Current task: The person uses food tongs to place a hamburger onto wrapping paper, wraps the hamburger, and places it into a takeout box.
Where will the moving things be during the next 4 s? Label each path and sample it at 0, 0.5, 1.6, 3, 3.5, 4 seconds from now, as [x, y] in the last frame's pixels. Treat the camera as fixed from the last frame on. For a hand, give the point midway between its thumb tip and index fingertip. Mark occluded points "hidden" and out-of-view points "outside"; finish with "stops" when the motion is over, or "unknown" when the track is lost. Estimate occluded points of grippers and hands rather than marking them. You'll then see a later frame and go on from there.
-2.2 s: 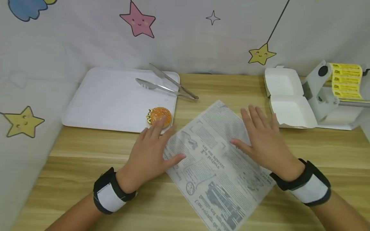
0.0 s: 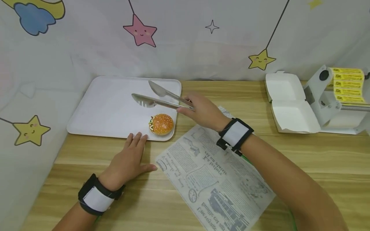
metal food tongs: [166, 99] [181, 120] [185, 123] [255, 162] [250, 139] [189, 102]
sesame bun hamburger: [161, 124] [161, 124] [161, 118] [224, 151] [224, 155] [224, 155]
right hand: [177, 108] [195, 125] [198, 130] [268, 174] [263, 149] [205, 107]

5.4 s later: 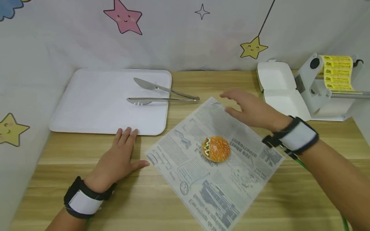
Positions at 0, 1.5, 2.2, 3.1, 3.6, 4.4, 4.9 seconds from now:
newspaper-print wrapping paper: [215, 162] [216, 164] [216, 168] [217, 171] [218, 168] [221, 162] [221, 154]
left hand: [141, 146] [204, 114] [216, 128] [210, 165] [209, 166] [209, 173] [213, 142]
right hand: [219, 104] [260, 166] [260, 166] [230, 193] [228, 191] [238, 170] [239, 148]

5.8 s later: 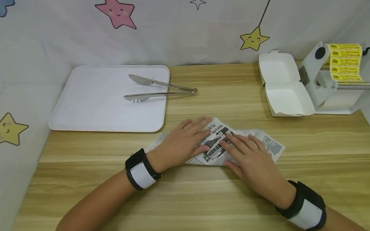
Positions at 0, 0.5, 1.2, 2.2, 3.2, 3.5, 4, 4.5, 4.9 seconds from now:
left hand: [206, 139] [206, 137] [209, 146] [209, 140] [212, 142] [212, 142] [208, 141] [208, 144] [205, 145]
right hand: [219, 152] [219, 153] [221, 153] [233, 141] [231, 139] [234, 136] [227, 140] [225, 142] [222, 134]

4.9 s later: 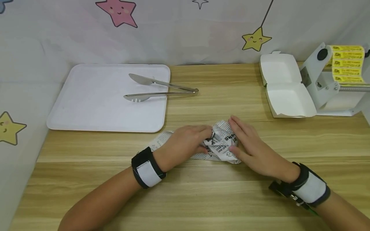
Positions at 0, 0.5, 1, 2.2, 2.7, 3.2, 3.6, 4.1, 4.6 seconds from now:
newspaper-print wrapping paper: [216, 143] [215, 143] [205, 143] [216, 142] [220, 141] [221, 141] stops
left hand: [206, 146] [206, 146] [180, 125] [205, 141] [214, 140] stops
right hand: [223, 135] [216, 138] [217, 140] [217, 145] [216, 144] [224, 131] [225, 138] [224, 145] [228, 140]

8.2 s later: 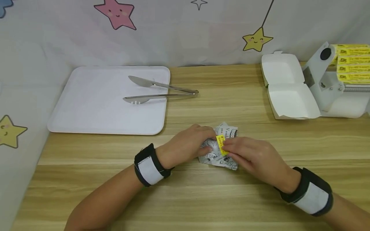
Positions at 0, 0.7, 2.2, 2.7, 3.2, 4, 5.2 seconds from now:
newspaper-print wrapping paper: [219, 147] [219, 147] [216, 147] [216, 147] [220, 144] [221, 145] [204, 110]
yellow label sticker: [222, 145] [223, 154] [223, 151] [222, 151] [225, 154] [226, 156] [212, 118]
left hand: [212, 145] [212, 145] [209, 144] [208, 145] [209, 143] [214, 151] [282, 112]
right hand: [221, 151] [221, 159] [216, 149] [216, 150] [255, 118] [288, 112] [296, 113]

